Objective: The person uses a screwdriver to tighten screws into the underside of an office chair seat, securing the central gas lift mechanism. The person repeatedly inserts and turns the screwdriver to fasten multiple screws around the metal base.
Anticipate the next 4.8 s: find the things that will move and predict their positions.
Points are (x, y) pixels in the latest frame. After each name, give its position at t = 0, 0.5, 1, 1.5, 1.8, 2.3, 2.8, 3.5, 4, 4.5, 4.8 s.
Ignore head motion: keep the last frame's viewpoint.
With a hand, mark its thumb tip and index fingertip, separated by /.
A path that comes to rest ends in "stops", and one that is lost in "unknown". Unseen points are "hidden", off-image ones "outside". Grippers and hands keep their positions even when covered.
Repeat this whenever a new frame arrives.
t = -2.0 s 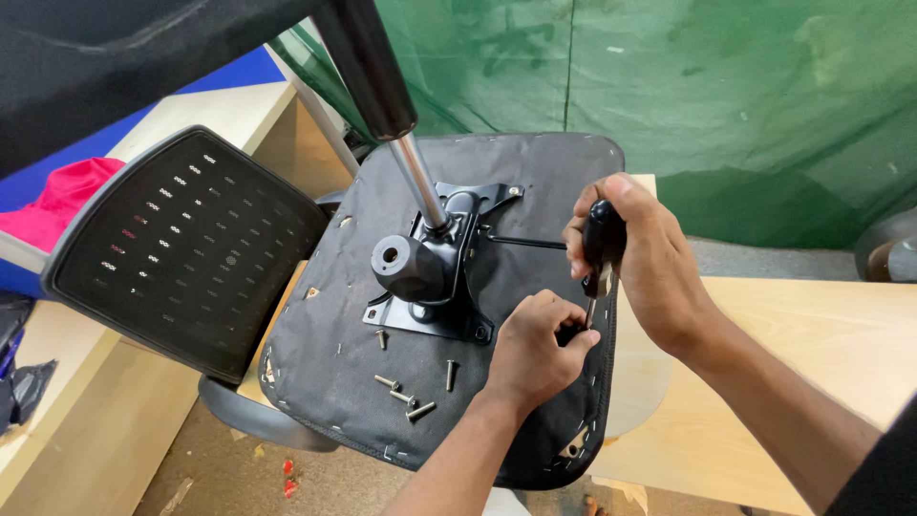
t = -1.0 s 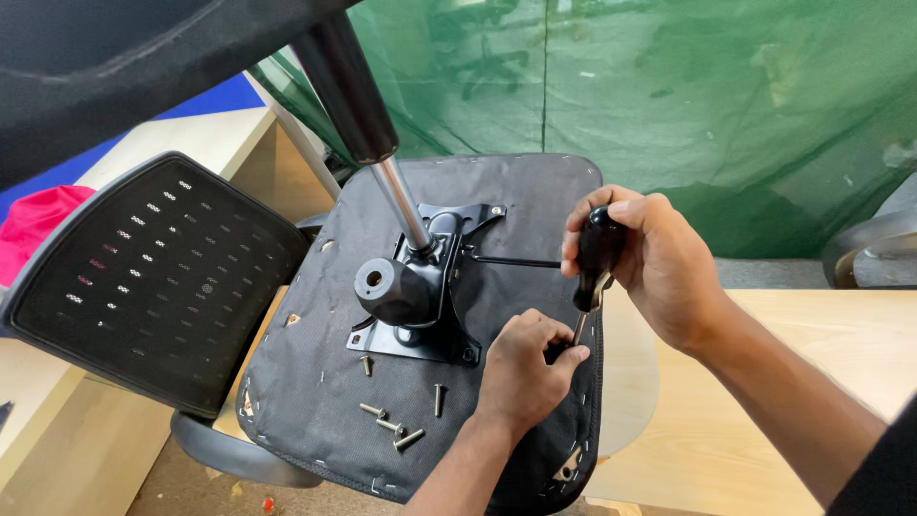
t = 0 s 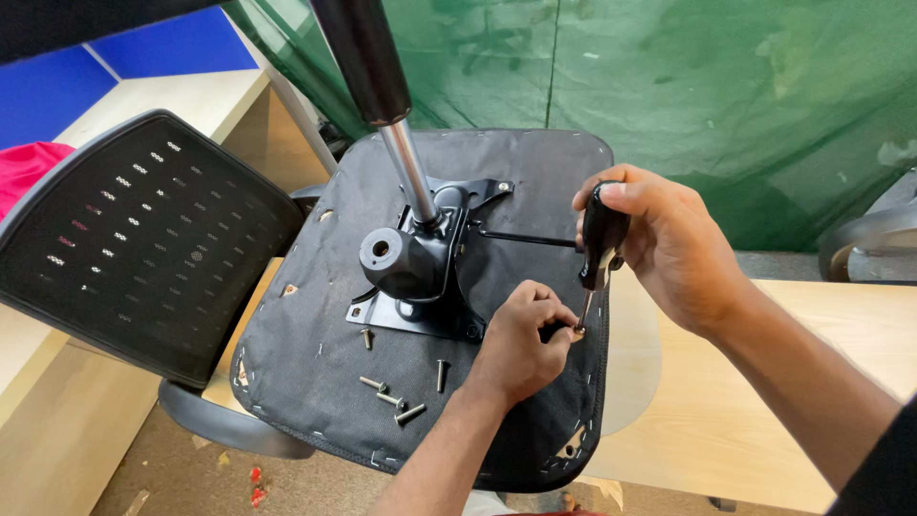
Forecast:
black-handled screwdriver: (600, 247) (615, 245) (611, 247) (620, 244) (615, 239) (615, 246) (608, 247) (619, 246) (590, 249) (601, 252) (604, 240)
right hand: (616, 189)/(588, 201) (648, 179)/(605, 200) (635, 185)/(602, 195) (655, 169)/(612, 188) (638, 173)/(624, 178) (656, 177)/(606, 215) (635, 170)/(615, 192) (655, 184)/(610, 195) (608, 198)/(598, 200) (624, 181)/(589, 212) (626, 150)/(584, 192)

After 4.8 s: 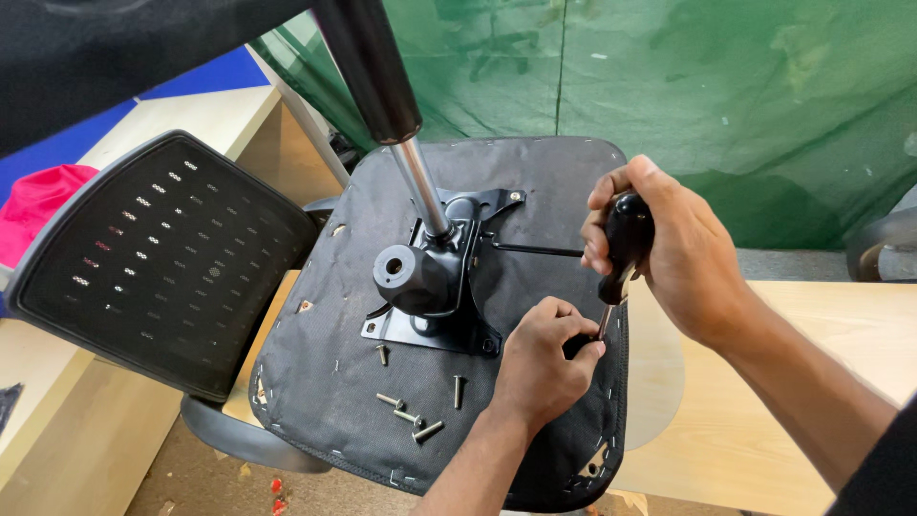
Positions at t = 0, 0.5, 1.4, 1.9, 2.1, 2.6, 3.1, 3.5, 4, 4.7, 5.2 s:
black-handled screwdriver: (623, 252) (620, 261) (630, 259) (603, 265) (607, 262) (615, 259) (617, 267) (628, 267) (599, 272) (598, 269) (593, 274)
right hand: (643, 160)/(600, 204) (647, 195)/(617, 207) (658, 196)/(631, 204) (619, 201)/(579, 213) (618, 188)/(589, 219) (630, 206)/(599, 221) (642, 204)/(597, 234) (652, 191)/(607, 229) (606, 222)/(594, 222) (617, 209)/(580, 240) (604, 223)/(589, 227)

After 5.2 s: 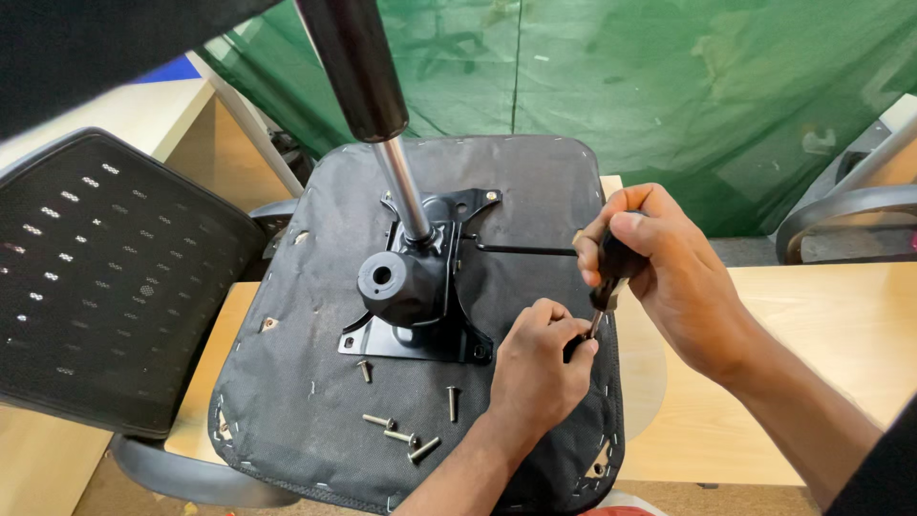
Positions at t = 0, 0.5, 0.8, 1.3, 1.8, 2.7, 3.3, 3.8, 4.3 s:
black-handled screwdriver: (613, 269) (617, 272) (635, 247) (625, 245) (623, 239) (622, 241) (616, 246) (641, 242) (640, 241)
right hand: (627, 216)/(607, 221) (636, 214)/(596, 246) (669, 165)/(620, 203) (654, 178)/(623, 192) (646, 159)/(610, 196) (648, 172)/(640, 182) (651, 186)/(606, 211) (677, 173)/(638, 207) (673, 150)/(634, 204)

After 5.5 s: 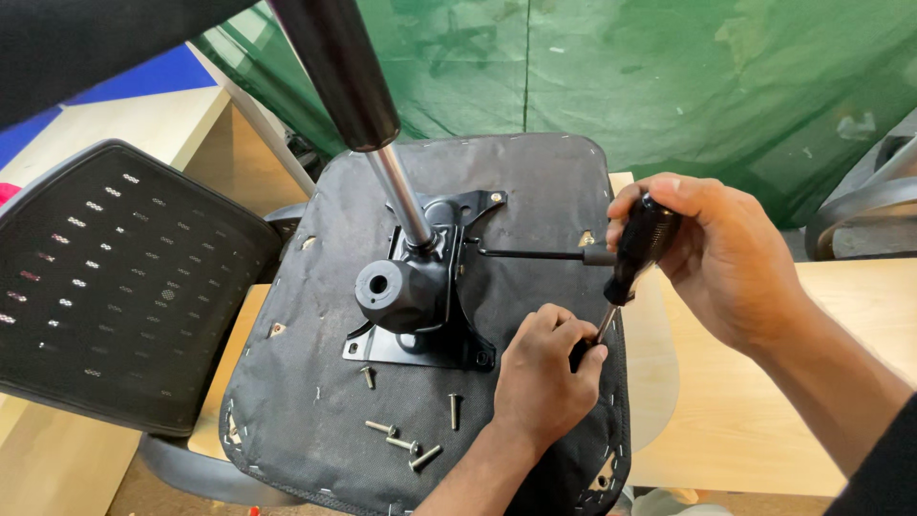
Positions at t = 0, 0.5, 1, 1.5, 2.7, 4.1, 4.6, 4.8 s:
black-handled screwdriver: (638, 254) (611, 260) (609, 257) (638, 263) (647, 263) (629, 232) (643, 233) (645, 231)
left hand: (601, 350)/(590, 338) (600, 349)/(591, 337) (597, 351)/(586, 340) (596, 353)/(587, 340) (614, 366)/(599, 350) (599, 334)/(578, 345) (599, 353)/(580, 353) (598, 357)/(587, 353)
right hand: (666, 178)/(627, 203) (618, 191)/(604, 202) (633, 193)/(609, 200) (665, 194)/(629, 216) (660, 192)/(622, 227) (614, 174)/(613, 227) (637, 169)/(629, 220) (641, 167)/(632, 220)

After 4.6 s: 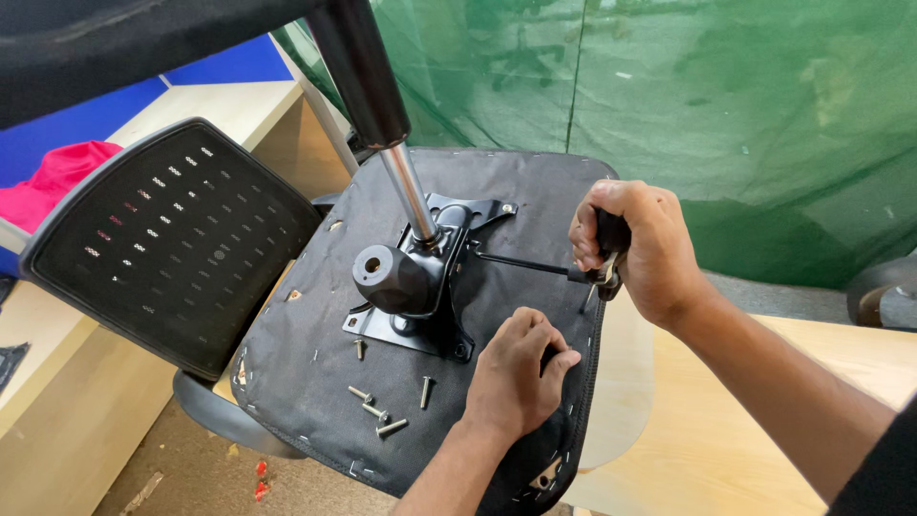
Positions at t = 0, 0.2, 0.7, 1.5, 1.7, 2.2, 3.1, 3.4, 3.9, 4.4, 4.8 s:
black-handled screwdriver: (608, 247) (610, 245) (608, 241) (613, 241) (612, 241) (599, 252) (600, 262) (600, 259) (621, 247) (618, 236) (628, 230)
small black plastic piece with screw: (550, 357) (552, 361) (556, 357) (552, 350) (551, 344) (554, 354) (558, 338) (565, 335) (549, 348) (555, 343) (541, 348)
left hand: (572, 356)/(554, 354) (569, 359)/(560, 354) (581, 361)/(569, 344) (576, 360)/(559, 335) (585, 362)/(554, 332) (577, 362)/(571, 339) (575, 358)/(557, 322) (594, 363)/(547, 319) (568, 348)/(566, 339) (590, 348)/(552, 339) (559, 346)/(563, 337)
right hand: (607, 187)/(597, 233) (610, 186)/(600, 234) (612, 183)/(597, 231) (621, 182)/(601, 225) (618, 184)/(598, 227) (594, 196)/(583, 242) (594, 214)/(583, 259) (595, 210)/(584, 255) (627, 196)/(606, 238) (629, 183)/(609, 225) (645, 178)/(618, 218)

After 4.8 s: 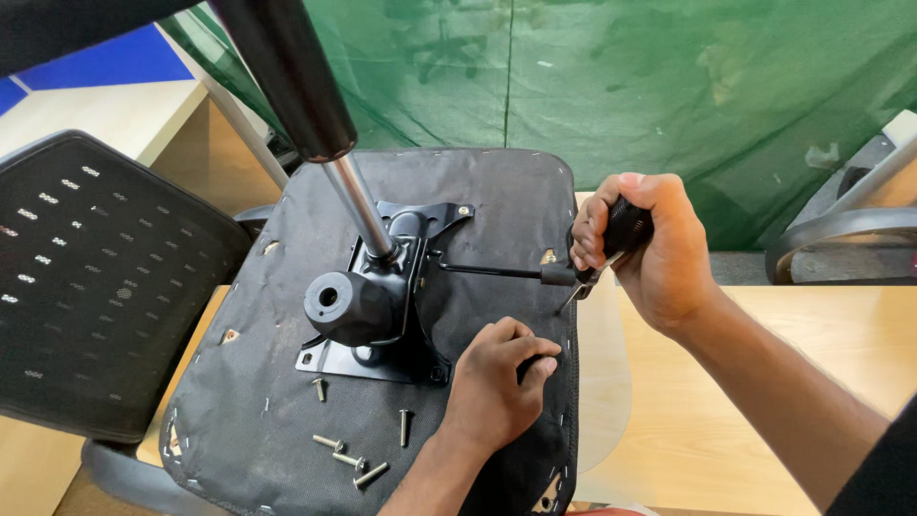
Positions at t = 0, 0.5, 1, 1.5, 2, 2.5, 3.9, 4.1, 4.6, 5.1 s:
black-handled screwdriver: (619, 236) (618, 231) (611, 232) (598, 238) (597, 241) (596, 242) (606, 236) (606, 232) (610, 238) (600, 243)
right hand: (633, 180)/(607, 224) (633, 173)/(606, 219) (622, 174)/(599, 221) (604, 180)/(582, 228) (602, 183)/(582, 232) (601, 185)/(581, 234) (616, 174)/(594, 222) (616, 174)/(594, 219) (620, 179)/(597, 226) (608, 185)/(585, 232)

